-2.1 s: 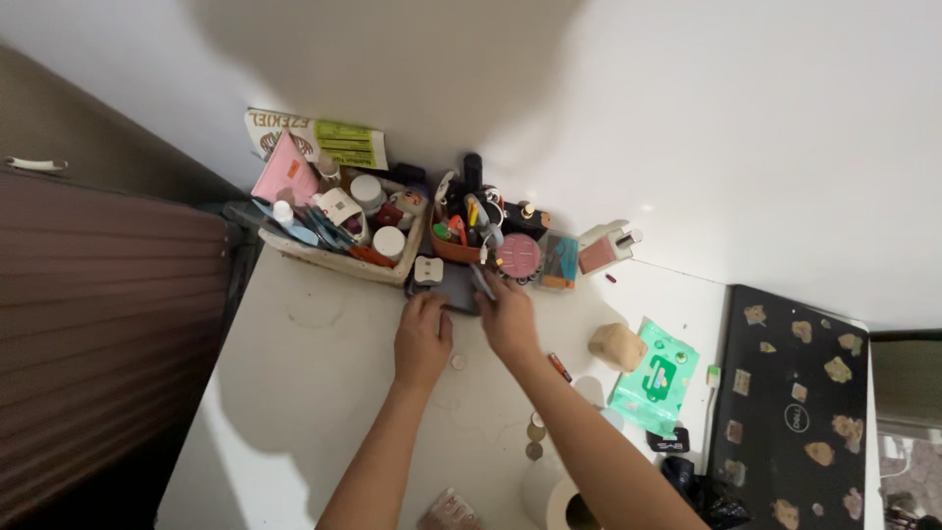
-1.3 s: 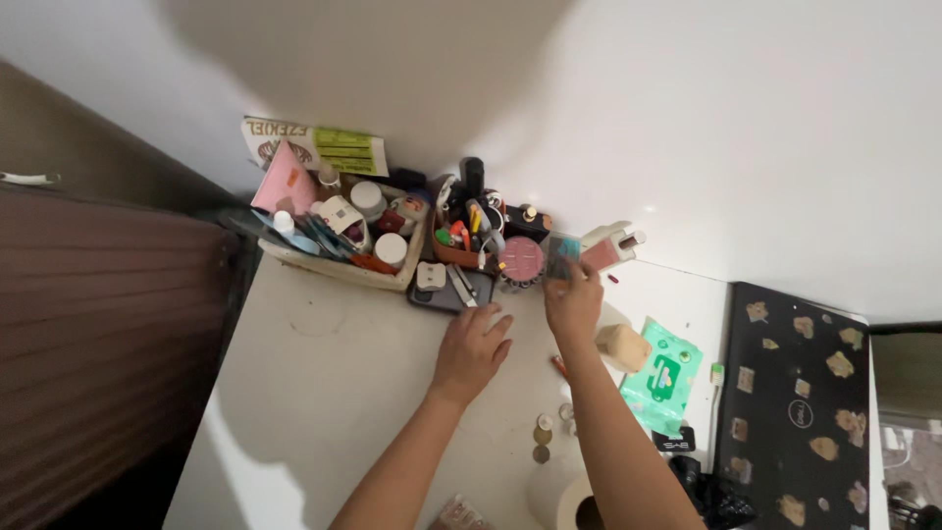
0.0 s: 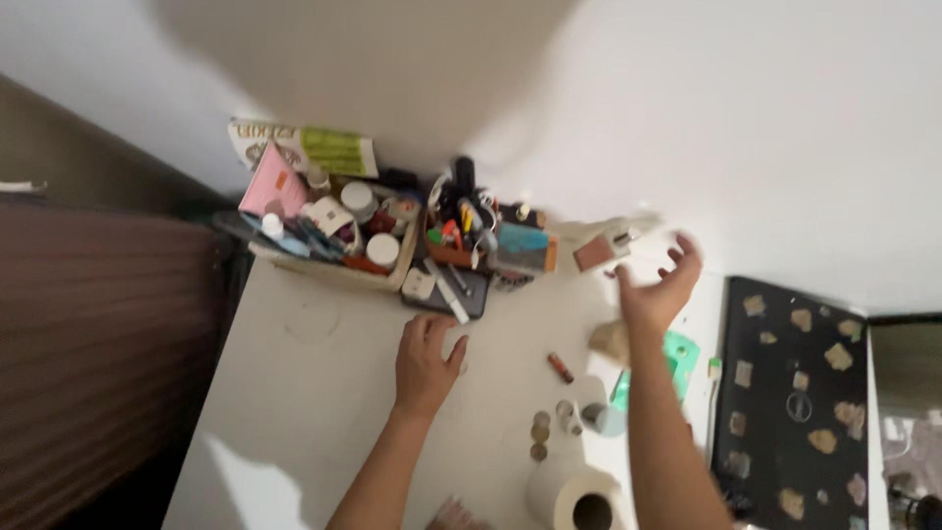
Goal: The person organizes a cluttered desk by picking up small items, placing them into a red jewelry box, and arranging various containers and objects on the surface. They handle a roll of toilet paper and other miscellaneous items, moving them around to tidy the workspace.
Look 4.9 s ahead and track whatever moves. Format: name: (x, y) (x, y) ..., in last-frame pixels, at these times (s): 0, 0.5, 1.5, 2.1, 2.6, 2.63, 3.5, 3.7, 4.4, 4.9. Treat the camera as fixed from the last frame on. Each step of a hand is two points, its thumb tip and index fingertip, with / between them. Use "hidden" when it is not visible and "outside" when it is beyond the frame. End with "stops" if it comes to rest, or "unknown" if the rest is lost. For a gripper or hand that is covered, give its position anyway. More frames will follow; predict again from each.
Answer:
clear bottle of pink liquid: (599, 250) (560, 230) (553, 206) stops
gray pen: (458, 280) (458, 280) (450, 298) (441, 295) (452, 292) (452, 292) hidden hidden hidden hidden
flat white stick: (446, 290) (441, 293) (437, 301) (428, 302) (447, 299) (446, 298) hidden hidden (446, 270) (446, 270)
small white square case: (418, 284) (418, 284) (426, 309) (429, 319) (431, 308) (430, 306) (398, 306) (415, 280) stops
beige box: (609, 342) (609, 342) (609, 342) (609, 342) (609, 342) (609, 342) (609, 342) (609, 342) (594, 312) (595, 319)
left hand: (465, 340)/(453, 323) (465, 331)/(462, 315) (433, 327)/(436, 316) (436, 338)/(435, 328) (449, 325)/(438, 307) (450, 326)/(441, 310) (346, 243)/(333, 226) (329, 197)/(300, 174) (480, 399)/(481, 370) (539, 275)/(575, 293)
right hand: (613, 265)/(656, 243) (561, 249)/(573, 228) (453, 325)/(457, 293) (468, 315)/(454, 301) (480, 317)/(474, 312) (482, 316)/(474, 309) (410, 311)/(400, 298) (433, 327)/(431, 323) (577, 331)/(592, 268) (565, 347)/(581, 284)

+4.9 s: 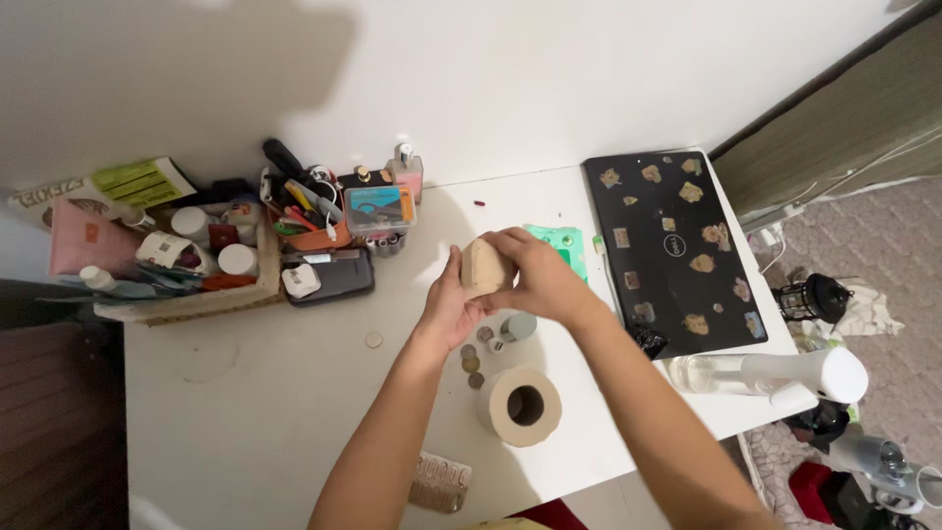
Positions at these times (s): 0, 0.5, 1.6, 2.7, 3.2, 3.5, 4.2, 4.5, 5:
beige box: (486, 268) (490, 270) (460, 234) (436, 232) stops
green wet wipes pack: (561, 253) (561, 253) (561, 253) (565, 241) (595, 266) stops
orange and black battery: (470, 358) (470, 358) (470, 358) (472, 316) (572, 302) (661, 294) (487, 243) (261, 249) hidden
left hand: (451, 248)/(492, 254) (460, 258)/(498, 261) (424, 327)/(425, 315) (442, 325)/(457, 305) (527, 309)/(526, 297) (501, 307)/(500, 280) (379, 331)/(369, 310) (293, 353)/(283, 336) (270, 349)/(258, 330)
right hand: (487, 306)/(486, 243) (509, 291)/(489, 235) (462, 263)/(484, 207) (580, 241)/(614, 218) (535, 295)/(528, 278) (626, 274)/(616, 275) (454, 215)/(455, 209) (324, 218)/(321, 207) (314, 231)/(310, 221)

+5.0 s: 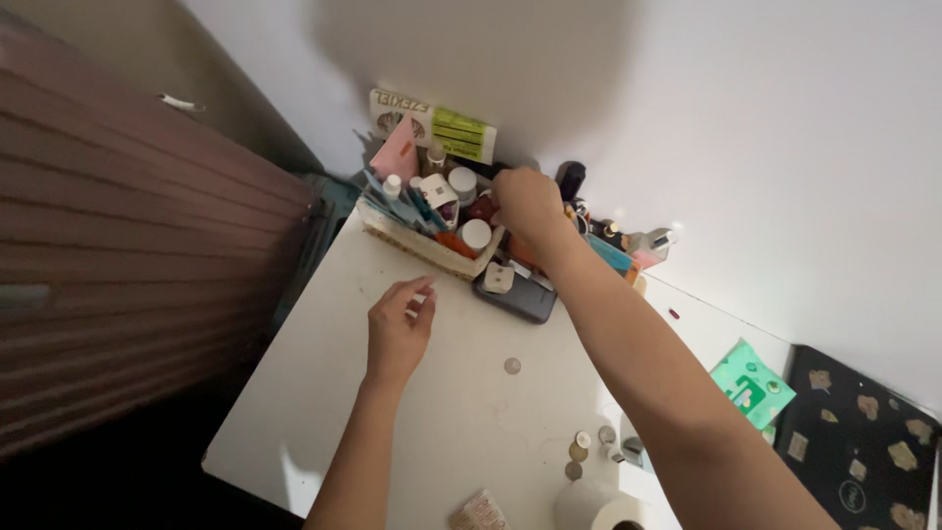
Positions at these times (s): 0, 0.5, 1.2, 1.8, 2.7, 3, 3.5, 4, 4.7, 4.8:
silver ring: (512, 365) (512, 365) (504, 339) hidden hidden hidden hidden hidden hidden hidden
bunch of coins: (577, 453) (577, 453) (577, 453) (594, 412) (570, 420) (566, 417) (525, 396) (530, 404) hidden hidden
left hand: (434, 298)/(433, 277) (476, 324)/(476, 311) (504, 369)/(500, 356) (572, 418)/(573, 393) (548, 397)/(542, 388) (556, 410)/(550, 398) (513, 384)/(521, 373) (523, 383)/(533, 378) (537, 375)/(549, 372) (587, 370)/(593, 373)
right hand: (503, 213)/(504, 204) (509, 199)/(504, 199) (639, 404)/(633, 385) (590, 381)/(593, 379) (583, 388)/(587, 372) (573, 411)/(571, 391) (581, 409)/(578, 402) (576, 404)/(577, 395) (589, 398)/(589, 387) (624, 375)/(618, 360)

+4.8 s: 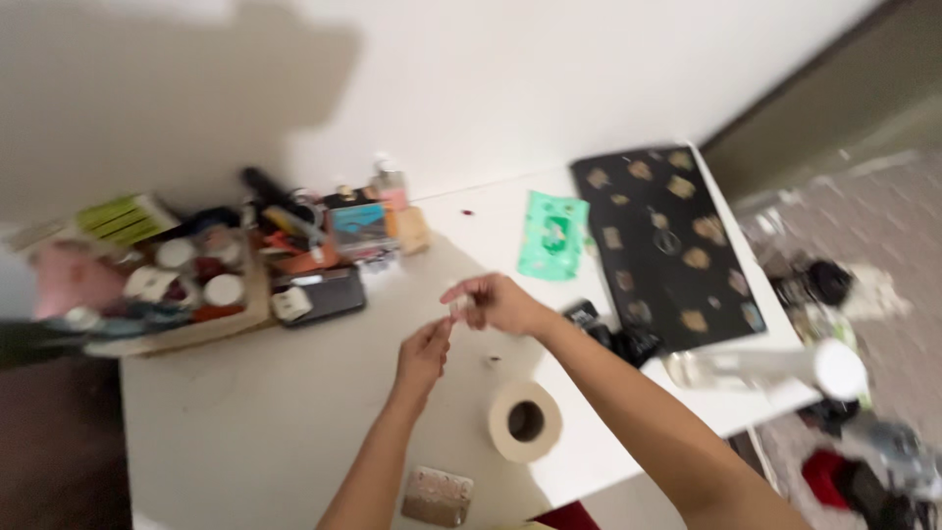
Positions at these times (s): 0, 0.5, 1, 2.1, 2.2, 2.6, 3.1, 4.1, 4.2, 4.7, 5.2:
red velvet jewelry box: (824, 474) (824, 474) (824, 474) (781, 462) (781, 459) (778, 457) (791, 463) (790, 456) (792, 462) (742, 467) (743, 467)
small black square box: (861, 486) (861, 486) (861, 486) (838, 487) (852, 490) (898, 503) (898, 503) (898, 503) (898, 503) (843, 504) outside
black box lid with gold logo: hidden hidden (933, 515) (837, 486) (851, 488) (890, 502) (890, 502) (890, 502) (890, 502) (844, 502) outside
left hand: (447, 331)/(457, 330) (711, 410)/(739, 393) outside (750, 472)/(780, 438) (749, 472)/(784, 433) (758, 481)/(781, 426) (761, 483)/(780, 422) (753, 475)/(785, 439) (750, 482)/(786, 445) (738, 476)/(703, 458) (740, 472)/(719, 455)
right hand: (456, 315)/(447, 307) (647, 353)/(628, 359) (833, 506)/(830, 488) (786, 507)/(818, 505) (790, 503)/(828, 493) (773, 488)/(790, 450) (815, 461)/(804, 443) (773, 472)/(782, 452) (771, 479)/(781, 457) (779, 519)/(815, 494) outside/(877, 488)

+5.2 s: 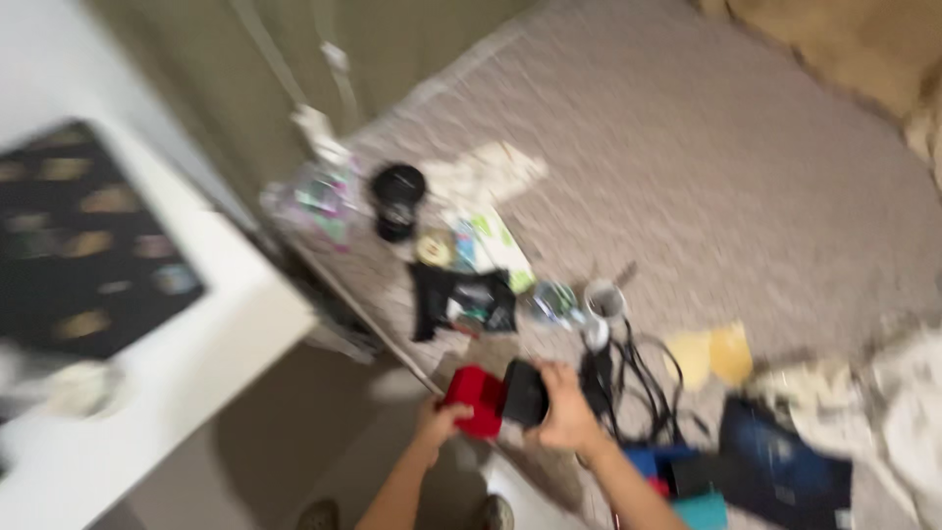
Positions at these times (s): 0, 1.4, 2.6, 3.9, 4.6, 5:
red velvet jewelry box: (475, 400) outside outside outside outside outside
small black square box: (524, 393) outside outside stops
black box lid with gold logo: (524, 390) outside outside stops
left hand: (469, 409)/(460, 400) outside outside outside outside outside
right hand: (527, 430)/(532, 358) outside outside outside outside outside

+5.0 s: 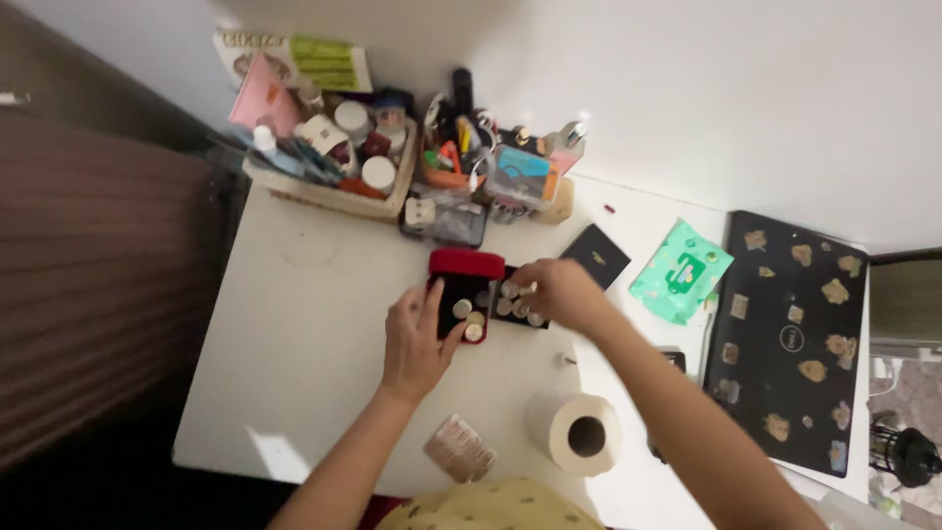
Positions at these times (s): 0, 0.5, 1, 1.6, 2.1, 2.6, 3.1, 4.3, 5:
bunch of coins: (469, 319) (486, 312) (501, 304) hidden hidden hidden hidden hidden hidden
small black square box: (520, 299) (516, 298) (517, 301) (524, 295) (542, 298) (527, 292) stops
left hand: (460, 328)/(437, 287) (478, 343)/(468, 324) (502, 313)/(489, 318) (526, 295)/(521, 292) (527, 272)/(518, 270) (488, 303)/(502, 298) (441, 317)/(458, 295) (450, 316)/(450, 307) (456, 320)/(457, 309)
right hand: (529, 295)/(518, 279) (524, 308)/(522, 280) (520, 314)/(519, 289) (529, 312)/(524, 296) (515, 316)/(515, 302) (531, 298)/(530, 289) (540, 301)/(537, 275) (475, 327)/(472, 305) (466, 321)/(466, 310)

